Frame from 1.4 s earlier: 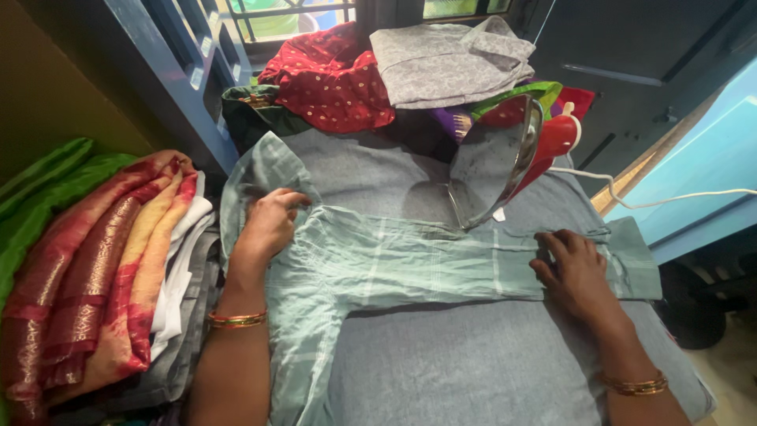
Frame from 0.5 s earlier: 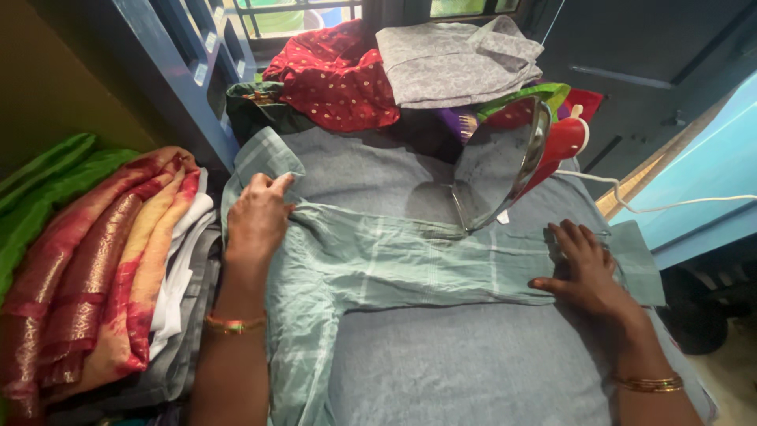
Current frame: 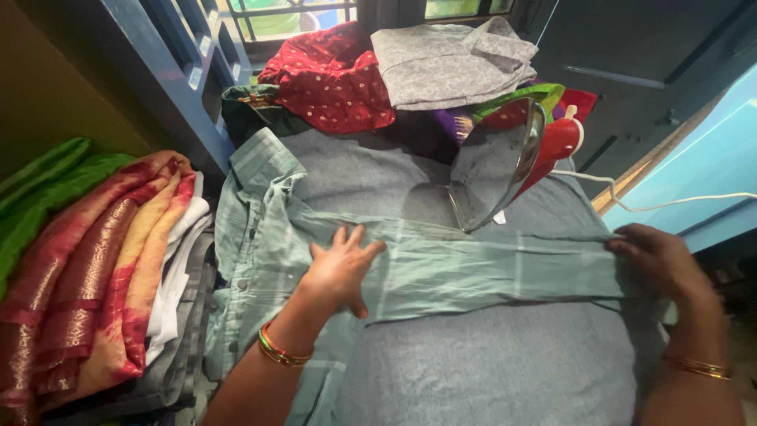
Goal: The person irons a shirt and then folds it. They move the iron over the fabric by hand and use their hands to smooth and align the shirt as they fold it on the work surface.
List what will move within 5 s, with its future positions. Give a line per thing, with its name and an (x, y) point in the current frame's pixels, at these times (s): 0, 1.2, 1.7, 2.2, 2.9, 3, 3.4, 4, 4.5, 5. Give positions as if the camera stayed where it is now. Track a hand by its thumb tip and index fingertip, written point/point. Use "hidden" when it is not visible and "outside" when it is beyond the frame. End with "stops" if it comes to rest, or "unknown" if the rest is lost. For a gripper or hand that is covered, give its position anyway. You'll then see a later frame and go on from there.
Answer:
pale green checked shirt: (361, 272) (359, 275) (345, 271) (344, 275) (354, 281) stops
left hand: (358, 317)/(381, 243) (348, 234)/(340, 201) (304, 207)/(314, 201) (311, 198)/(314, 198) (351, 285)/(343, 202) (351, 285)/(340, 200) (362, 215)/(365, 209) (383, 228)/(376, 221) (375, 216)/(375, 198) (338, 313)/(347, 215)
right hand: (608, 245)/(610, 237) (494, 288)/(500, 270) (352, 336)/(338, 323) (349, 365)/(337, 345) (489, 274)/(500, 235) (527, 264)/(541, 227) (510, 283)/(512, 262) (412, 338)/(410, 328) (422, 335)/(407, 311) (497, 279)/(500, 237)

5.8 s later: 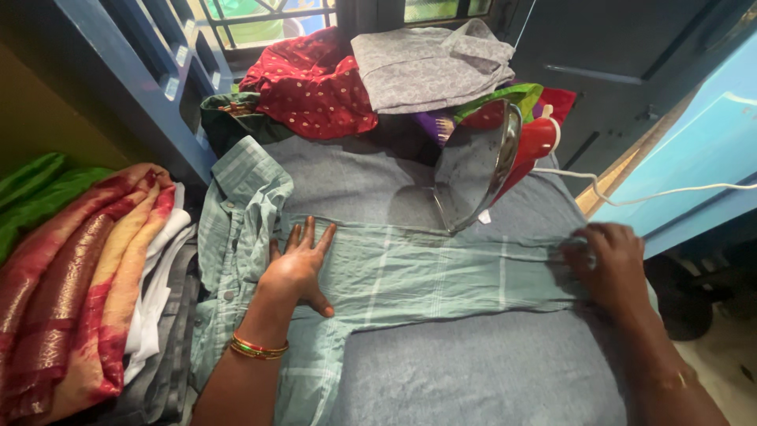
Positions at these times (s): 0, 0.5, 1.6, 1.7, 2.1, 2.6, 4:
red and white electric iron: (492, 167) (492, 167) (492, 167) (492, 167) (492, 167) (492, 167) (442, 241)
right hand: (564, 256)/(572, 236) (561, 308)/(568, 285) (421, 293)/(417, 254) (462, 285)/(461, 248) (570, 250)/(576, 222) (525, 184)/(534, 152) (445, 219)/(449, 209)

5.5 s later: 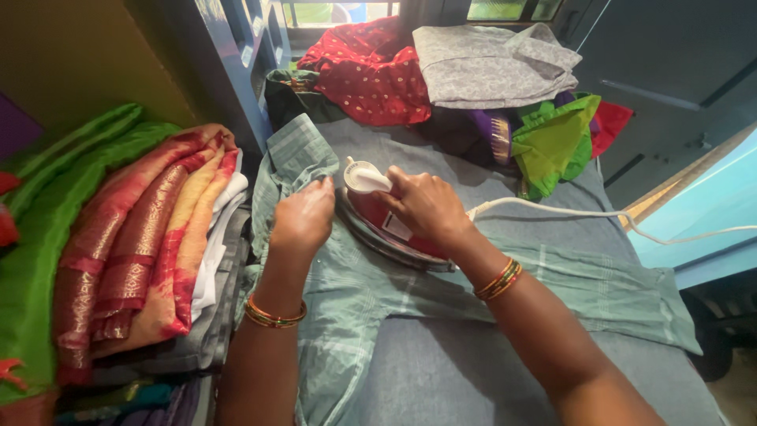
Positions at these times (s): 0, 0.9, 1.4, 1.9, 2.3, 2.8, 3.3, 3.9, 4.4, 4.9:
red and white electric iron: (396, 225) (504, 266) (451, 244) (392, 223) (416, 238) (495, 269) (487, 259) (396, 245) (419, 285) (428, 317)
left hand: (319, 204)/(325, 182) (324, 203)/(328, 192) (323, 199)/(328, 188) (319, 203)/(324, 187) (335, 229)/(321, 191) (335, 231)/(323, 186) (392, 294)/(389, 299) (366, 343)/(371, 338) (365, 316)/(351, 298) (343, 308)/(325, 254)
right hand: (375, 195)/(395, 185) (505, 249)/(509, 234) (442, 225)/(456, 212) (373, 194)/(392, 186) (401, 216)/(418, 204) (497, 254)/(503, 242) (482, 247)/(489, 231) (376, 217)/(397, 208) (411, 259)/(428, 238) (421, 298)/(436, 269)

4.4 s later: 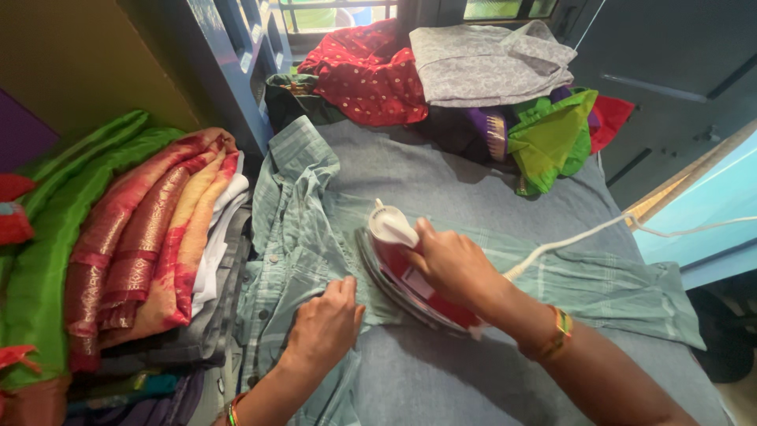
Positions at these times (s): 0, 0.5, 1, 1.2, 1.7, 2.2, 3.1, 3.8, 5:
red and white electric iron: (414, 277) (421, 308) (381, 255) (381, 241) (415, 242) (492, 273) (439, 236) (471, 241) (465, 289)
left hand: (362, 308)/(348, 290) (340, 300)/(323, 248) (336, 305)/(323, 244) (335, 307)/(324, 247) (336, 305)/(325, 246) (385, 287)/(381, 247) (381, 264)/(357, 222) (381, 262)/(356, 221) (360, 245)/(356, 223)
right hand: (405, 252)/(423, 231) (414, 289)/(430, 261) (370, 226)/(390, 213) (372, 211)/(388, 197) (409, 211)/(425, 195) (490, 247)/(504, 229) (434, 217)/(445, 200) (469, 224)/(476, 205) (474, 279)/(464, 259)

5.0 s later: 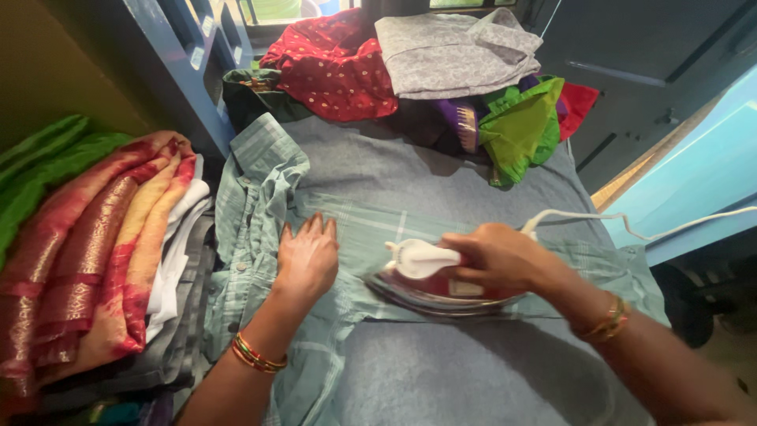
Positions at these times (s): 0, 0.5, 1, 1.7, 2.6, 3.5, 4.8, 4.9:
red and white electric iron: (444, 283) (407, 283) (510, 300) (448, 307) (504, 296) (374, 230) (530, 283) (545, 289)
left hand: (335, 244)/(329, 222) (360, 343)/(331, 341) (350, 344)/(335, 325) (322, 347)/(322, 328) (324, 353)/(310, 343) (366, 354)/(348, 336) (391, 292)/(366, 238) (392, 292)/(366, 239)
right hand: (452, 272)/(441, 252) (399, 272)/(408, 251) (516, 290)/(513, 267) (455, 306)/(447, 283) (511, 281)/(514, 266) (363, 211)/(375, 194) (534, 269)/(531, 253) (550, 276)/(544, 258)

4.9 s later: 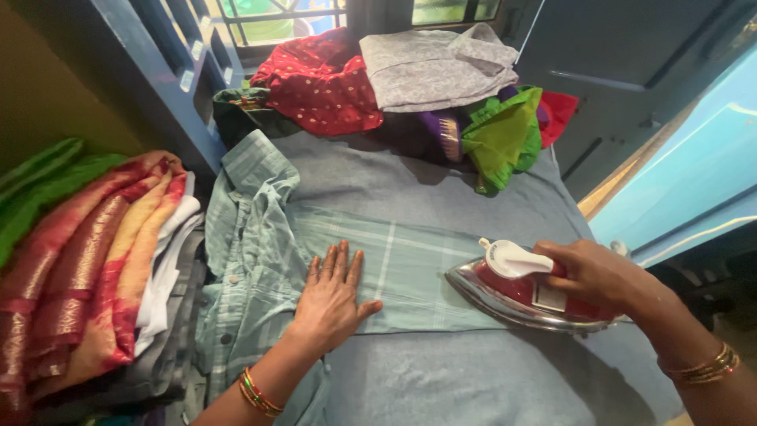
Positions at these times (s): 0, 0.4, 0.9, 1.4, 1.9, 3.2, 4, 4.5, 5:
red and white electric iron: (532, 293) (522, 275) (506, 248) (480, 256) (374, 241) (509, 291) (383, 317) (442, 311) (502, 291)
left hand: (381, 302)/(356, 249) (415, 280)/(389, 233) (406, 260)/(382, 220) (359, 230)/(340, 196) (287, 207)/(267, 178) (288, 206)/(281, 181) (277, 199)/(289, 181) (289, 201)/(300, 186) (290, 201)/(300, 185)
right hand: (536, 281)/(530, 263) (529, 256)/(530, 242) (507, 234)/(507, 218) (476, 243)/(480, 225) (357, 220)/(369, 206) (517, 280)/(514, 265) (386, 311)/(382, 289) (450, 305)/(442, 283) (504, 276)/(504, 260)

